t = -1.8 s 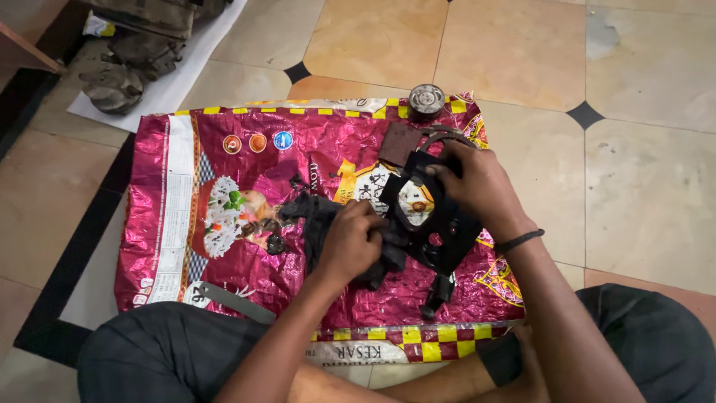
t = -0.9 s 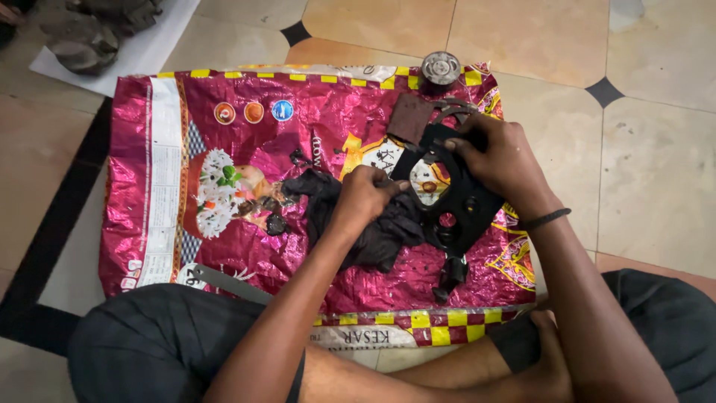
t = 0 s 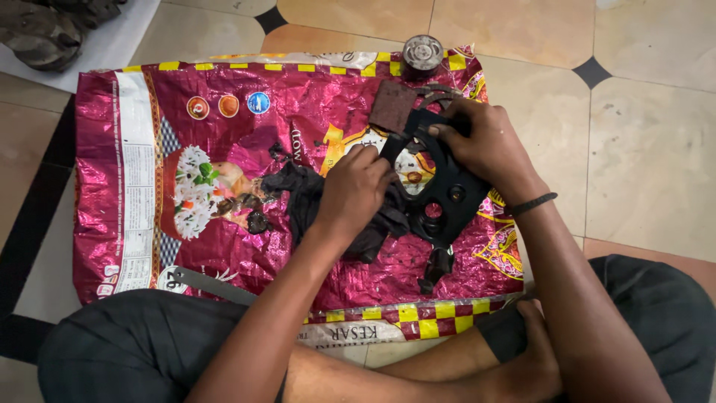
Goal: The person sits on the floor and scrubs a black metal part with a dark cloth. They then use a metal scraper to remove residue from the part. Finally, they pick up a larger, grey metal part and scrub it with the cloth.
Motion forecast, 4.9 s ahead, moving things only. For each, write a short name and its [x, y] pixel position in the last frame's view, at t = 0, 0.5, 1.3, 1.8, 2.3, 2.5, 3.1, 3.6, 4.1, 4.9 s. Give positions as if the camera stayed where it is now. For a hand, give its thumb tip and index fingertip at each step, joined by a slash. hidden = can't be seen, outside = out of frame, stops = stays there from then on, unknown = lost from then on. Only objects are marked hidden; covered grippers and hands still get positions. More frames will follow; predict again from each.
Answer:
black metal part with holes: [439, 188] [443, 186] [440, 169] [444, 174] [459, 178] [464, 178] [458, 174] [460, 181] stops
dark cloth: [341, 213] [344, 210] [330, 208] [337, 206] [361, 214] [386, 215] [361, 212] [384, 219] [379, 227] [386, 222]
left hand: [391, 176]/[384, 172] [382, 190]/[384, 185] [393, 215]/[408, 178] [422, 195]/[421, 181] [312, 139]/[311, 123] [403, 199]/[403, 153] [414, 206]/[424, 174] [408, 223]/[424, 175] [442, 194]/[439, 155] [428, 180]/[429, 169]
right hand: [432, 129]/[449, 121] [440, 127]/[457, 121] [417, 143]/[440, 105] [428, 141]/[444, 96] [454, 144]/[462, 108] [465, 164]/[453, 105] [455, 159]/[458, 103] [460, 156]/[464, 104] [456, 159]/[458, 105] [464, 155]/[467, 106]

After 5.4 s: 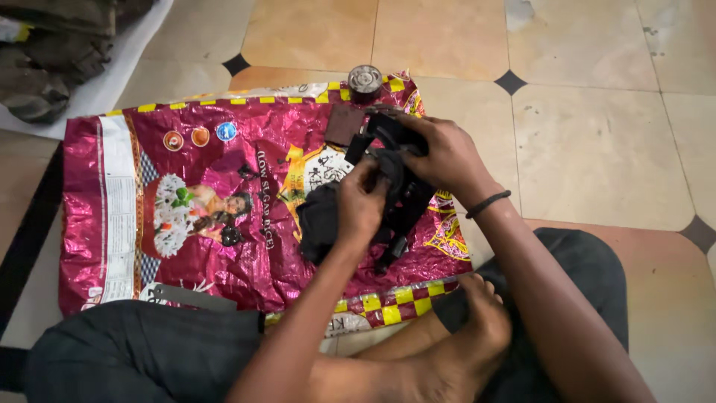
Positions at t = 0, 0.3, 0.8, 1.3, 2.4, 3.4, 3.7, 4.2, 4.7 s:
dark cloth: [336, 215] [334, 212] [338, 210] [336, 213] [336, 219] [354, 219] [337, 219] [338, 222] [343, 221]
left hand: [391, 178]/[390, 168] [375, 195]/[381, 179] [383, 152]/[375, 157] [384, 185]/[384, 168] [373, 188]/[380, 172] [371, 160]/[380, 148] [393, 177]/[406, 151] [396, 195]/[398, 181] [385, 159]/[374, 154]
right hand: [406, 156]/[399, 117] [403, 157]/[404, 118] [407, 150]/[398, 121] [408, 143]/[400, 119] [406, 142]/[400, 119] [411, 142]/[400, 129] [407, 153]/[401, 134] [404, 172]/[403, 139] [414, 167]/[397, 148]

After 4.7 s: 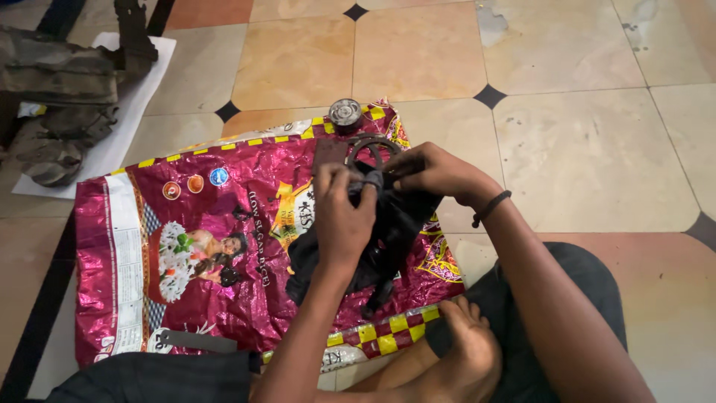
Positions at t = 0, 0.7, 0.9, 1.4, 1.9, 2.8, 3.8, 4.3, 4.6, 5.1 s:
dark cloth: [336, 252] [328, 256] [335, 254] [331, 265] [333, 264] [328, 262] [324, 252] [352, 257] [332, 260] [328, 261]
left hand: [371, 187]/[360, 183] [376, 224]/[375, 216] [381, 191]/[376, 173] [398, 218]/[395, 207] [394, 202]/[388, 188] [376, 185]/[368, 179] [383, 200]/[383, 182] [388, 193]/[386, 177] [388, 194]/[385, 185] [374, 194]/[370, 185]
right hand: [403, 190]/[386, 172] [400, 180]/[391, 167] [400, 181]/[390, 168] [400, 179]/[390, 165] [400, 181]/[388, 164] [394, 181]/[383, 164] stops

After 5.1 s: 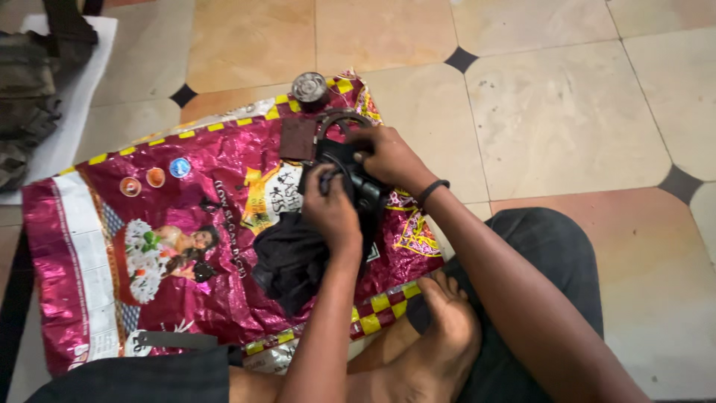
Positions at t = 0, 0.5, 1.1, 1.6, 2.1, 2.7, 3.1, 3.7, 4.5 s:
dark cloth: [296, 253] [294, 249] [288, 247] [290, 243] [287, 239] [290, 240] [288, 238] [290, 229] [264, 244]
left hand: [339, 178]/[334, 169] [344, 169]/[338, 153] [342, 241]/[350, 225] [361, 222]/[373, 204] [346, 232]/[339, 228] [375, 219]/[365, 210] [368, 206]/[368, 192] [358, 166]/[351, 159] [229, 231]/[236, 222]
right hand: [360, 157]/[348, 140] [362, 159]/[347, 142] [364, 157]/[353, 136] [358, 159]/[358, 141] [356, 155]/[359, 138] [357, 158]/[362, 140] stops

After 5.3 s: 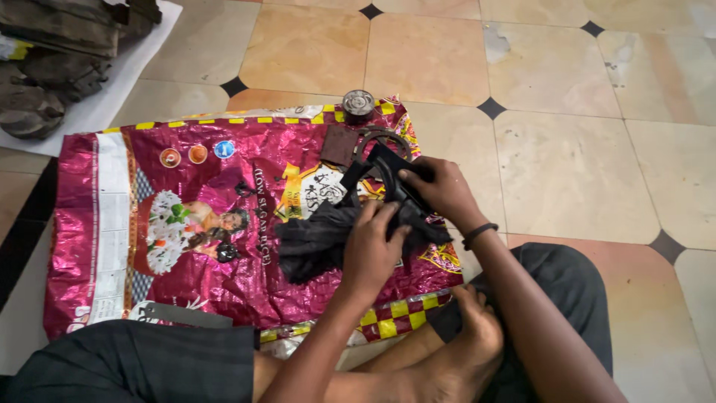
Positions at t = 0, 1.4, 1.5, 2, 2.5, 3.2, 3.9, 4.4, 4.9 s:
black metal part with holes: [392, 193] [381, 189] [379, 189] [378, 188] [385, 194] [375, 190] stops
dark cloth: [330, 235] [325, 237] [324, 239] [321, 239] [335, 235] [320, 242] [341, 235] [318, 249] [320, 244]
left hand: [404, 227]/[396, 205] [403, 219]/[394, 207] [403, 216]/[394, 211] [387, 206]/[379, 207] [371, 217]/[371, 212] [393, 203]/[380, 201] [375, 218]/[366, 216] [392, 213]/[380, 206] [391, 207]/[382, 203]
right hand: [403, 174]/[411, 169] [397, 174]/[409, 169] [396, 174]/[407, 170] [395, 172]/[405, 168] [393, 177]/[405, 170] stops

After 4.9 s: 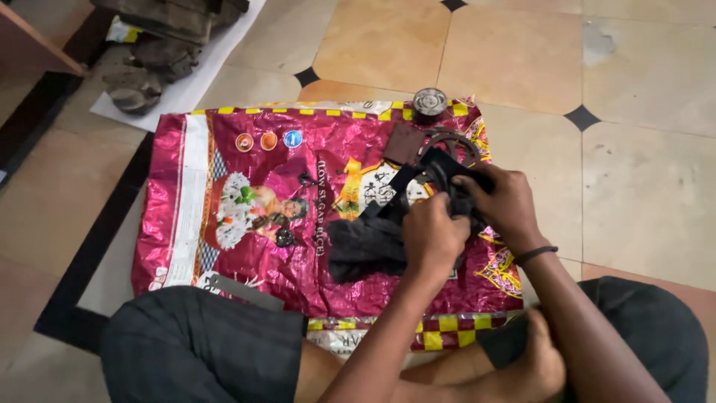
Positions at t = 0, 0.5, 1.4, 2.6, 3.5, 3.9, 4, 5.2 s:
black metal part with holes: [437, 190] [443, 196] [453, 188] [455, 186] [450, 178] stops
flat grey metal scraper: [246, 293] [246, 293] [270, 297] [295, 262] [433, 181] [426, 171] [431, 168] [410, 135]
left hand: [456, 213]/[446, 207] [431, 225]/[419, 215] [271, 290]/[273, 272] [287, 271]/[297, 251] [418, 202]/[433, 187] [419, 203]/[422, 194] [433, 196]/[431, 195] [407, 177]/[410, 163]
right hand: [456, 179]/[468, 171] [459, 178]/[473, 172] [480, 152]/[492, 148] [482, 155]/[494, 152] [471, 149]/[482, 148] [471, 151]/[481, 147] stops

